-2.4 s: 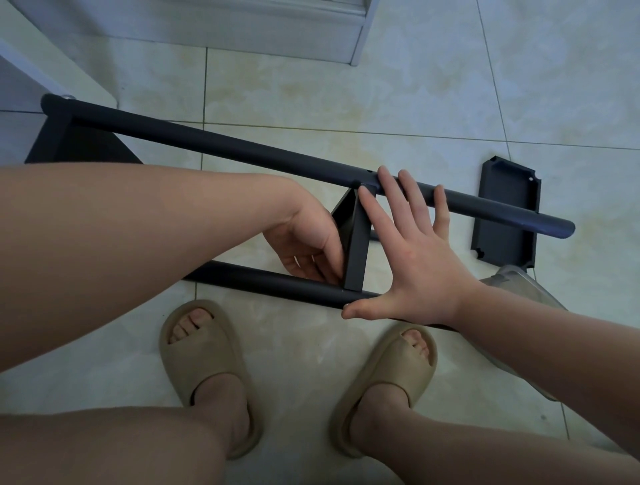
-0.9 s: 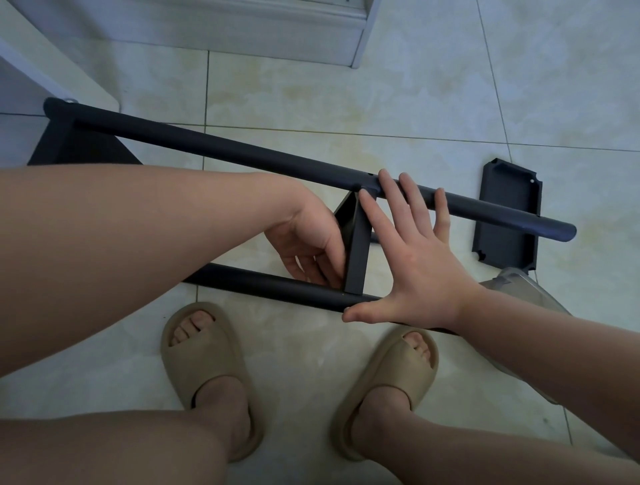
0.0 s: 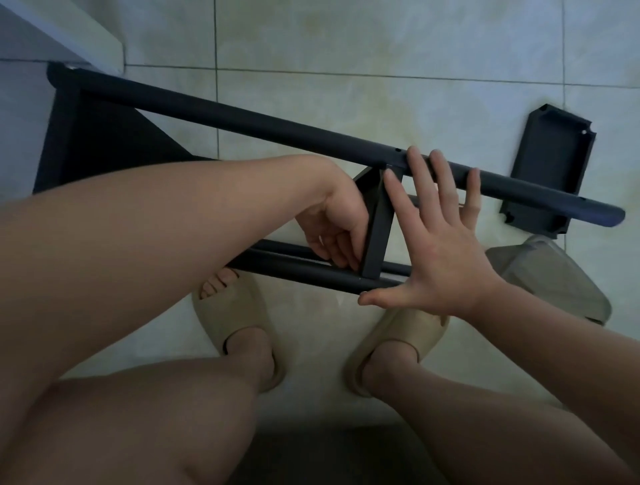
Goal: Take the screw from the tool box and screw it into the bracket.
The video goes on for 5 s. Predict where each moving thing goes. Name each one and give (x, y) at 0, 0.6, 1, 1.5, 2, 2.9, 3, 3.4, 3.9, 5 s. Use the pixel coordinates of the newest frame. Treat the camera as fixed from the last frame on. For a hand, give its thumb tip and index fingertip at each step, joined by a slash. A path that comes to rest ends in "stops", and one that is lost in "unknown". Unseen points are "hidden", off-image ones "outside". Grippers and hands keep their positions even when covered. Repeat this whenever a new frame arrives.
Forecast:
left hand: (356, 260)/(362, 268) (355, 260)/(364, 262) (354, 261)/(370, 258) (358, 259)/(364, 260) stops

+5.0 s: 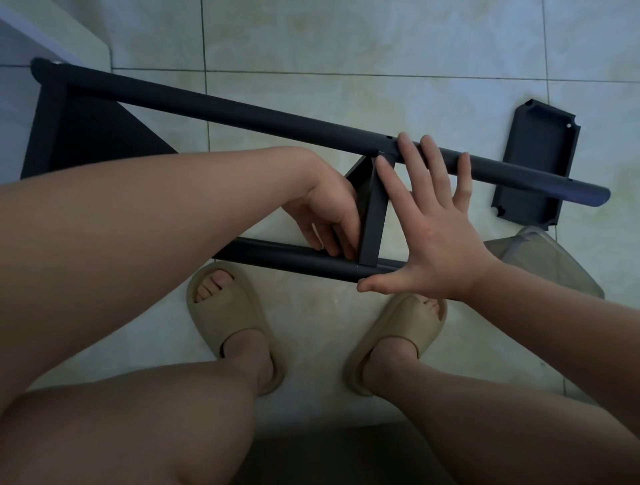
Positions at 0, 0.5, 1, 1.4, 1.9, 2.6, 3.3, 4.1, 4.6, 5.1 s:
black metal shelf rack frame: (372, 210) (372, 210) (373, 211) (371, 210) (372, 210) (372, 211) (367, 216) (355, 202) (366, 211) (339, 177)
left hand: (356, 252)/(362, 253) (354, 251)/(360, 254) (352, 254)/(359, 253) (351, 253)/(360, 254) (353, 254)/(359, 256) (354, 256)/(360, 260) (352, 256)/(359, 254) (313, 285)/(315, 249) (321, 169)/(351, 160) (301, 63)/(323, 51)
right hand: (349, 277)/(381, 158) (349, 277)/(381, 158) (348, 279)/(381, 158) (348, 277)/(381, 159) (349, 278)/(381, 159) (348, 277)/(382, 158) (349, 277)/(382, 162) (408, 254)/(413, 183) (464, 246)/(478, 163) (399, 97)/(412, 45)

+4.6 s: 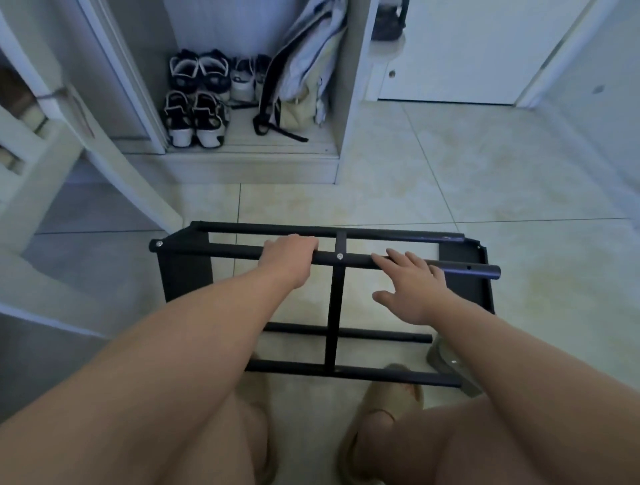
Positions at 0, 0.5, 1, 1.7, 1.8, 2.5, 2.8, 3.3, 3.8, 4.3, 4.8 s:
black metal shelf rack frame: (336, 298) (321, 285) (318, 280) (317, 261) (316, 259) (314, 249) (317, 248) (320, 256) stops
left hand: (298, 256)/(312, 253) (292, 218)/(303, 213) (291, 218)/(297, 209) (325, 284)/(317, 293) (324, 283)/(315, 294) (337, 277)/(325, 264) (407, 297)/(397, 282) (443, 339)/(433, 324) (441, 334)/(441, 333) stops
right hand: (371, 288)/(372, 250) (340, 229)/(347, 208) (331, 226)/(335, 208) (340, 309)/(338, 302) (341, 304)/(342, 303) (380, 306)/(375, 279) (464, 347)/(455, 314) (476, 375)/(465, 355) (465, 376)/(457, 365) (470, 378)/(466, 373) (468, 380)/(466, 373)

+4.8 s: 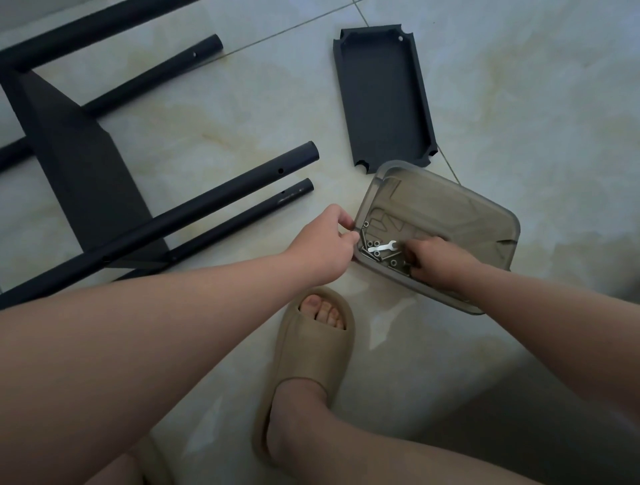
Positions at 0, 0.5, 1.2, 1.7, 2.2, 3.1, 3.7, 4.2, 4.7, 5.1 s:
black metal shelf rack frame: (88, 172) (88, 172) (76, 158) (103, 168) (130, 150) (129, 154) stops
long silver screw: hidden (417, 253) hidden hidden (96, 259) (109, 270) (111, 268) stops
left hand: (355, 229)/(353, 231) (358, 231)/(349, 225) (74, 291)/(81, 282) (5, 235)/(29, 240) (101, 234)/(103, 253) (104, 234)/(112, 250) (103, 235)/(110, 253) (106, 237)/(112, 257) (103, 235)/(110, 252) (101, 231)/(105, 257)
right hand: (412, 267)/(409, 255) (420, 254)/(423, 252) (257, 183)/(224, 216) (113, 233)/(89, 249) (117, 261)/(91, 264) (133, 278)/(115, 280) (129, 275)/(113, 280) (121, 266)/(114, 270) (115, 266)/(121, 264) (122, 266)/(114, 272)

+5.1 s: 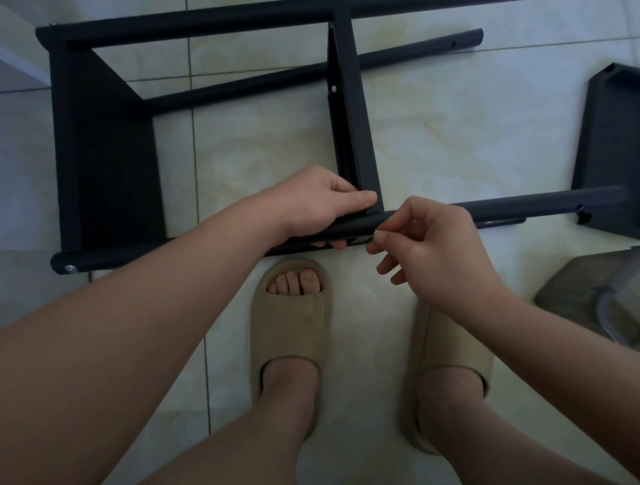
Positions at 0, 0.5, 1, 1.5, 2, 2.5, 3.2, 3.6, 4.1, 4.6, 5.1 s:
left hand: (378, 194)/(370, 220) (381, 192)/(377, 221) (379, 192)/(369, 223) (377, 193)/(367, 221) (380, 193)/(371, 225) (382, 191)/(376, 226) (382, 194)/(373, 224) (382, 187)/(367, 213) (509, 187)/(482, 163) (638, 315)/(609, 275) (600, 292)/(595, 289)
right hand: (381, 235)/(385, 240) (380, 236)/(387, 240) (385, 237)/(389, 241) (384, 238)/(389, 244) (384, 239)/(389, 242) (385, 243)/(388, 244) (384, 239)/(390, 243) (379, 237)/(391, 238) (567, 310)/(574, 232) outside (619, 337)/(602, 318)

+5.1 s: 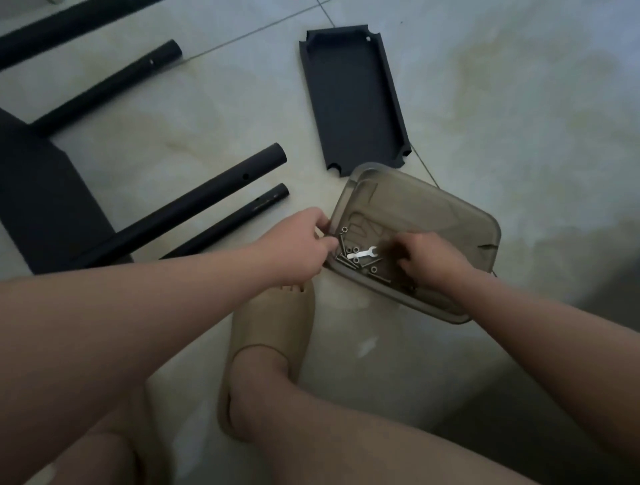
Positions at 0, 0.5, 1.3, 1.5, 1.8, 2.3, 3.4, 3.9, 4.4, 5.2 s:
black metal shelf rack frame: (45, 200) (45, 200) (45, 200) (45, 200) (45, 200) (47, 192) (89, 215) (96, 217) (107, 212) (107, 213)
left hand: (335, 237)/(332, 236) (340, 238)/(334, 235) outside/(77, 172) outside outside (31, 233)/(68, 273) (60, 290)/(75, 283) (98, 282)/(101, 299) (110, 306)/(112, 313) (115, 317)/(110, 320)
right hand: (404, 259)/(393, 247) (404, 268)/(393, 257) outside outside (21, 246)/(24, 231) (29, 314)/(90, 281) (73, 351)/(59, 255) (79, 349)/(63, 254) stops

